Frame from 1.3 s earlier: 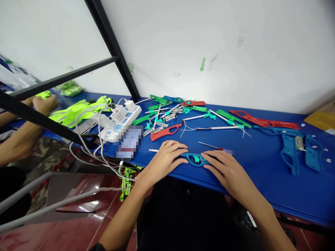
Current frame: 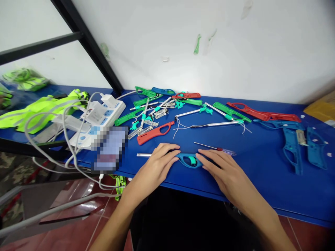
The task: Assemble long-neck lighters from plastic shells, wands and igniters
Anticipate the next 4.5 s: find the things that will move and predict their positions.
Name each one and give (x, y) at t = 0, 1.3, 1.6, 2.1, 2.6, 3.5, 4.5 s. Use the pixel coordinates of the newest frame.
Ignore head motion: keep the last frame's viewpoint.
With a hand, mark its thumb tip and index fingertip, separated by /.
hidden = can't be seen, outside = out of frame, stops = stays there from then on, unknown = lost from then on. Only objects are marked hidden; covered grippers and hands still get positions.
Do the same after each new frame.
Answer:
blue long-neck lighter: (187, 160) (190, 162) (190, 162) (191, 165) (191, 167) (195, 173) (186, 160)
left hand: (178, 159)/(186, 154) (188, 165)/(186, 155) (189, 166)/(187, 155) (188, 167)/(188, 160) (187, 167)/(190, 159) (180, 169)/(188, 163) (179, 148)/(189, 144)
right hand: (206, 167)/(193, 158) (208, 168)/(199, 157) (208, 165)/(202, 158) (206, 173)/(207, 165) (210, 175)/(203, 164) (214, 177)/(207, 169) (210, 179)/(202, 164)

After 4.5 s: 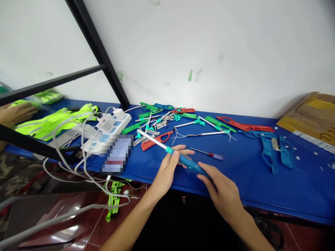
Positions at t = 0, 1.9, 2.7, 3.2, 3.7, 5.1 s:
blue long-neck lighter: (183, 160) (180, 159) (177, 158) (176, 153) (177, 153) (179, 156)
left hand: (177, 148)/(185, 148) (183, 148)/(182, 149) (182, 148)/(181, 151) (184, 155)/(180, 141) (185, 153)/(181, 140) (185, 157)/(183, 143)

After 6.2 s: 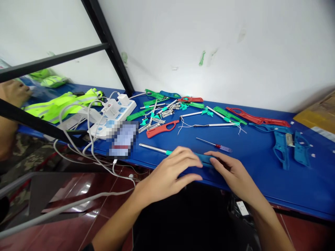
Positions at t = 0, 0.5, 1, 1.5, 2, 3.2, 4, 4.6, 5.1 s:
small screwdriver with red and purple handle: (216, 146) (216, 146) (244, 139) (251, 159) (240, 157) (227, 149) (233, 156) (228, 156) (227, 154)
left hand: (199, 176)/(201, 169) (199, 165)/(200, 153) (205, 166)/(212, 158) stops
right hand: (209, 158)/(202, 155) (217, 153)/(215, 144) (252, 142)/(250, 140) (260, 149)/(261, 147) (240, 149)/(243, 145) (224, 151)/(228, 135) (231, 155)/(237, 147) (233, 156)/(233, 141) (234, 154)/(233, 142)

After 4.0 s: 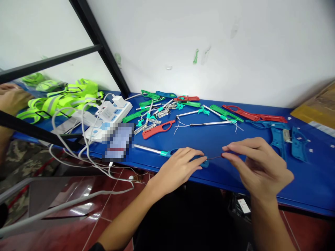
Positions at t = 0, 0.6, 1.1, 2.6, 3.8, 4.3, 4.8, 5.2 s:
small screwdriver with red and purple handle: (226, 155) (222, 155) (220, 153) (219, 153) (217, 153) (219, 155) (218, 156) (221, 155)
right hand: (225, 153)/(229, 145) (228, 155)/(226, 139) (229, 152)/(227, 140) (225, 156)/(220, 135) (223, 152)/(225, 131) (223, 153)/(222, 139) (220, 155)/(217, 144) (223, 152)/(218, 142)

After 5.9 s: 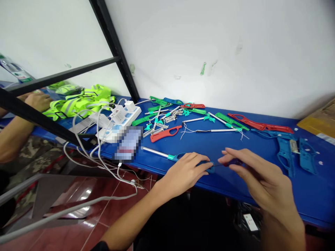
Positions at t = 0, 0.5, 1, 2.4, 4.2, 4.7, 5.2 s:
blue long-neck lighter: (185, 161) (185, 159) (186, 161) (186, 161) (187, 157) (188, 157) (189, 153)
small screwdriver with red and purple handle: (227, 164) (223, 159) hidden (224, 164) hidden (231, 149) (231, 149)
left hand: (208, 174)/(213, 166) (210, 174)/(213, 165) (209, 173)/(213, 164) (210, 173)/(212, 164) (178, 167)/(179, 150) (187, 162)/(189, 155) (188, 156)/(189, 157)

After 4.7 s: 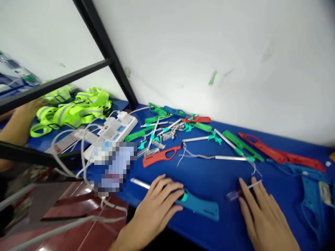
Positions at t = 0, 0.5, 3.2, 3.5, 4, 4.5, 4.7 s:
left hand: (181, 204)/(185, 193) (182, 205)/(184, 202) (260, 243)/(265, 250) (212, 114)/(214, 117) (197, 130)/(201, 130) (199, 123)/(198, 116) (199, 121)/(198, 118)

